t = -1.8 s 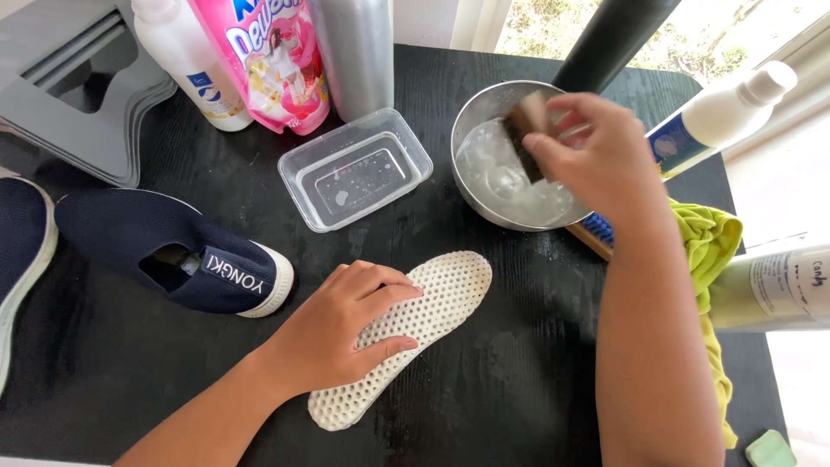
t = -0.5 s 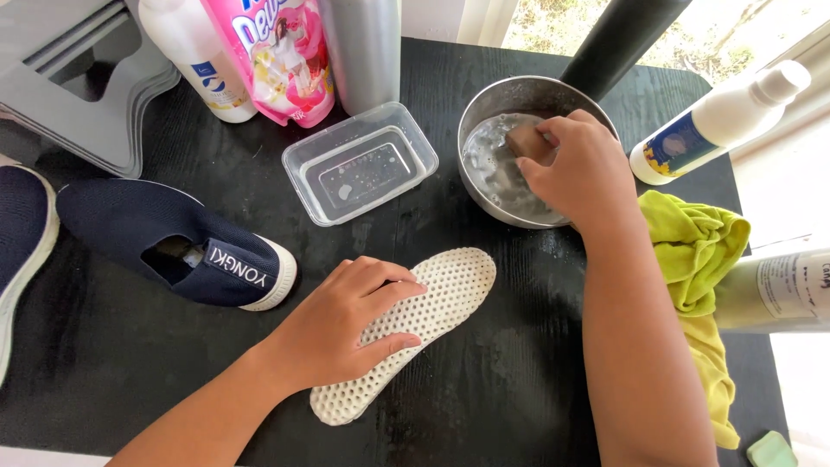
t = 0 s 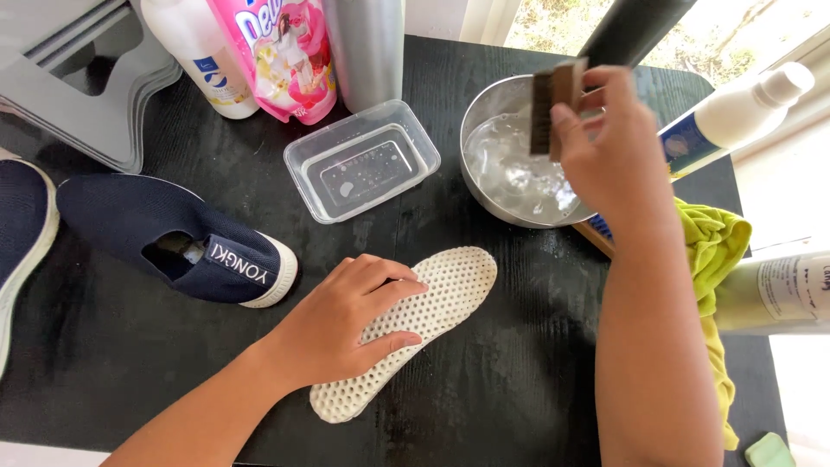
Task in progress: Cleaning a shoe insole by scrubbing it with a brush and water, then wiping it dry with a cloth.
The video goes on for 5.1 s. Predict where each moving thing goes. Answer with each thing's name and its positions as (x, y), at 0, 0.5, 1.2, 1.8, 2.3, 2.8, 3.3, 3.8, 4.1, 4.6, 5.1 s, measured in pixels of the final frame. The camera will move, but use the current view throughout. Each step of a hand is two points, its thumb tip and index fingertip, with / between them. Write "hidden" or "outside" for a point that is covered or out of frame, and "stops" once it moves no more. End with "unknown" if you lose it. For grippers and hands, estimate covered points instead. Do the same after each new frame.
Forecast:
wooden scrub brush with dark bristles: (558, 110) (570, 103) (578, 87) (533, 148) (535, 147) (543, 138) (552, 134) (544, 136) (548, 139) (547, 134) (538, 138)
left hand: (416, 341)/(426, 293) (417, 342)/(427, 294) (419, 342)/(427, 296) (418, 343)/(426, 295) (418, 343)/(427, 297) (418, 343)/(427, 299) (419, 343)/(427, 299) (419, 343)/(427, 297) (419, 343)/(427, 299) (406, 305)/(398, 248) (394, 283)/(357, 210)
right hand: (560, 119)/(572, 92) (571, 100)/(580, 84) (612, 80)/(568, 72) (503, 160)/(523, 136) (505, 162)/(525, 134) (515, 155)/(532, 128) (526, 144)/(541, 125) (516, 148)/(529, 131) (520, 153)/(541, 135) (517, 145)/(538, 129) (509, 150)/(526, 132)

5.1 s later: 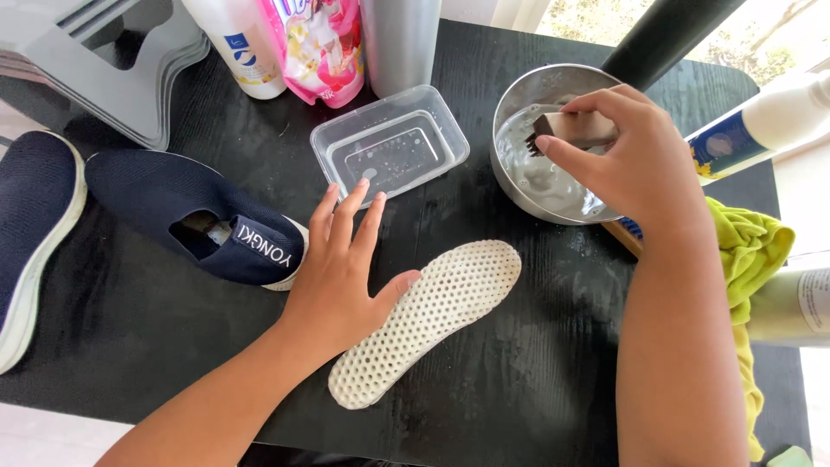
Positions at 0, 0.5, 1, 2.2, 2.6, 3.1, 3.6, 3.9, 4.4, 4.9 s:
wooden scrub brush with dark bristles: (575, 130) (572, 133) (581, 131) (561, 87) (397, 146) (394, 169) (388, 183) (384, 185) (396, 162) (396, 168)
clear rectangular plastic container: (389, 147) (389, 147) (391, 154) (402, 170) stops
left hand: (416, 273)/(381, 197) (411, 262)/(384, 202) (413, 261)/(384, 216) (445, 365)/(454, 305) (430, 362)/(450, 292) (435, 353)/(446, 290) stops
right hand: (543, 141)/(562, 123) (538, 145)/(558, 130) (549, 145)/(575, 121) (570, 83)/(552, 74) (387, 162)/(401, 128) (397, 186)/(392, 154) (398, 199)/(383, 167) (388, 197)/(379, 171) (403, 179)/(397, 151) (408, 181)/(400, 159)

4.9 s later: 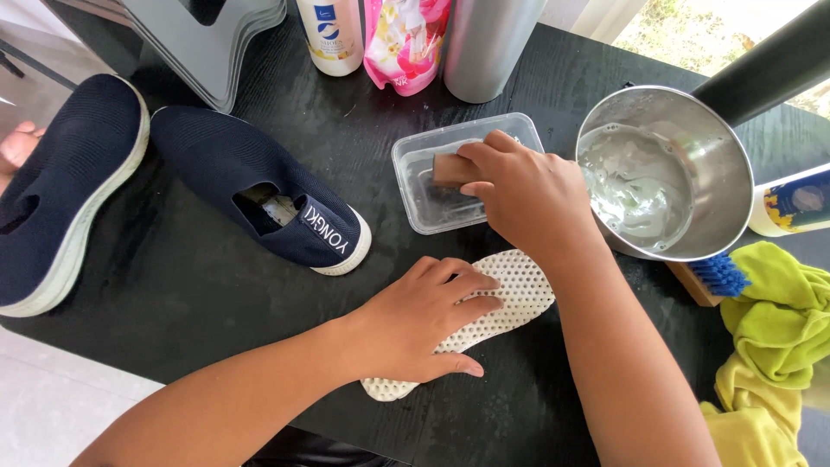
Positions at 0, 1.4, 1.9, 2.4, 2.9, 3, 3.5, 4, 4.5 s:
wooden scrub brush with dark bristles: (464, 170) (457, 178) (456, 175) (477, 141) (486, 137) (479, 153) (487, 140) (499, 136) (532, 127)
right hand: (474, 186)/(470, 161) (420, 192)/(485, 170) (424, 195)/(480, 172) (456, 149)/(470, 124) (458, 149)/(483, 121) (450, 166)/(478, 143) (457, 152)/(484, 115) (468, 154)/(493, 114) (508, 127)/(524, 108)

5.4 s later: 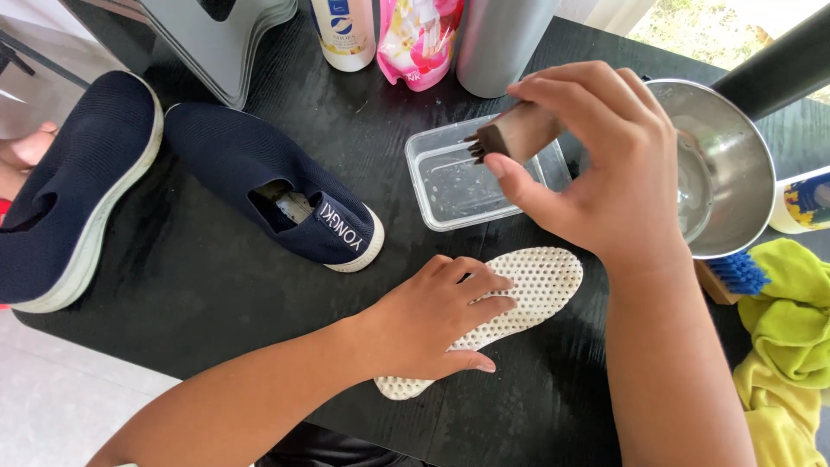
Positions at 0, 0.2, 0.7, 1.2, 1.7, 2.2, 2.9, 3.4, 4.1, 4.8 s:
wooden scrub brush with dark bristles: (516, 134) (519, 156) (524, 118) (548, 114) (546, 130) (600, 150) (590, 125) (632, 213) (591, 279) (582, 276)
left hand: (490, 368)/(510, 304) (490, 367)/(509, 303) (491, 367)/(509, 305) (491, 367)/(510, 304) outside/(643, 439) unknown
right hand: (485, 151)/(513, 96) (490, 164)/(511, 150) (496, 139)/(514, 88) (511, 127)/(530, 102) (514, 142)/(532, 111) (568, 171)/(583, 123) (561, 149)/(587, 106) (653, 215)/(600, 201) (565, 294)/(593, 255) (561, 296)/(589, 264)

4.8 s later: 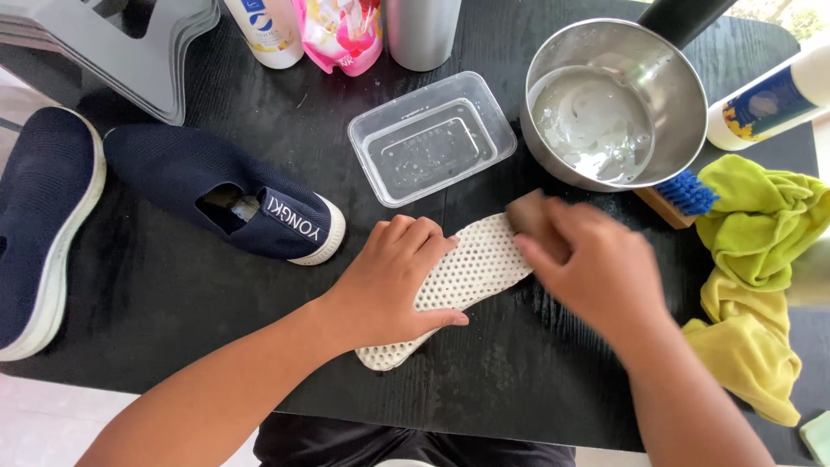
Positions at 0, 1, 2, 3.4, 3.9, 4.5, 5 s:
wooden scrub brush with dark bristles: (538, 226) (530, 234) (519, 254) (516, 246) (560, 232) (529, 245) (504, 257)
left hand: (465, 326)/(455, 245) (465, 316)/(460, 266) (443, 318)/(451, 259) (450, 317)/(445, 257) (446, 316)/(448, 258) (440, 324)/(451, 264) (441, 326)/(453, 265)
right hand: (521, 248)/(544, 213) (511, 260)/(533, 208) (511, 272)/(527, 220) (506, 270)/(517, 243) (538, 254)/(561, 231) (521, 263)/(533, 228) (495, 281)/(504, 233)

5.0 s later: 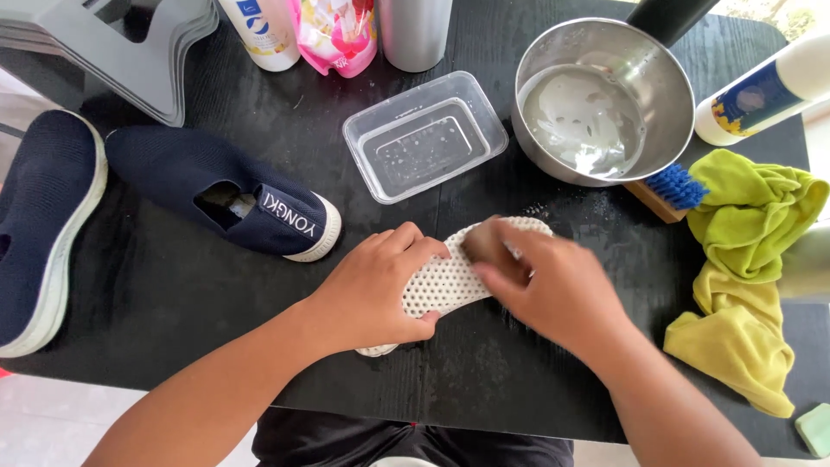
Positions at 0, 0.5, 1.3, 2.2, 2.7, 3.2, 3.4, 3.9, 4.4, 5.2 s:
wooden scrub brush with dark bristles: (497, 252) (541, 228) (552, 244) (491, 256) (537, 240) (573, 232) (520, 259) (563, 239) (590, 228) (554, 231)
white perforated insole: (449, 279) (455, 277) (475, 319) (466, 268) (465, 271) (470, 271) (464, 273) (469, 273) stops
left hand: (435, 320)/(447, 259) (442, 321)/(442, 259) (439, 330)/(492, 261) (463, 311)/(430, 251) (451, 309)/(433, 250) (449, 307)/(449, 247) stops
right hand: (488, 274)/(496, 228) (518, 249)/(540, 229) (542, 254)/(554, 208) (482, 278)/(497, 238) (517, 261)/(532, 225) (544, 251)/(569, 216) (512, 274)/(526, 232) (547, 259)/(571, 230) (560, 247)/(596, 212) (526, 251)/(552, 214)

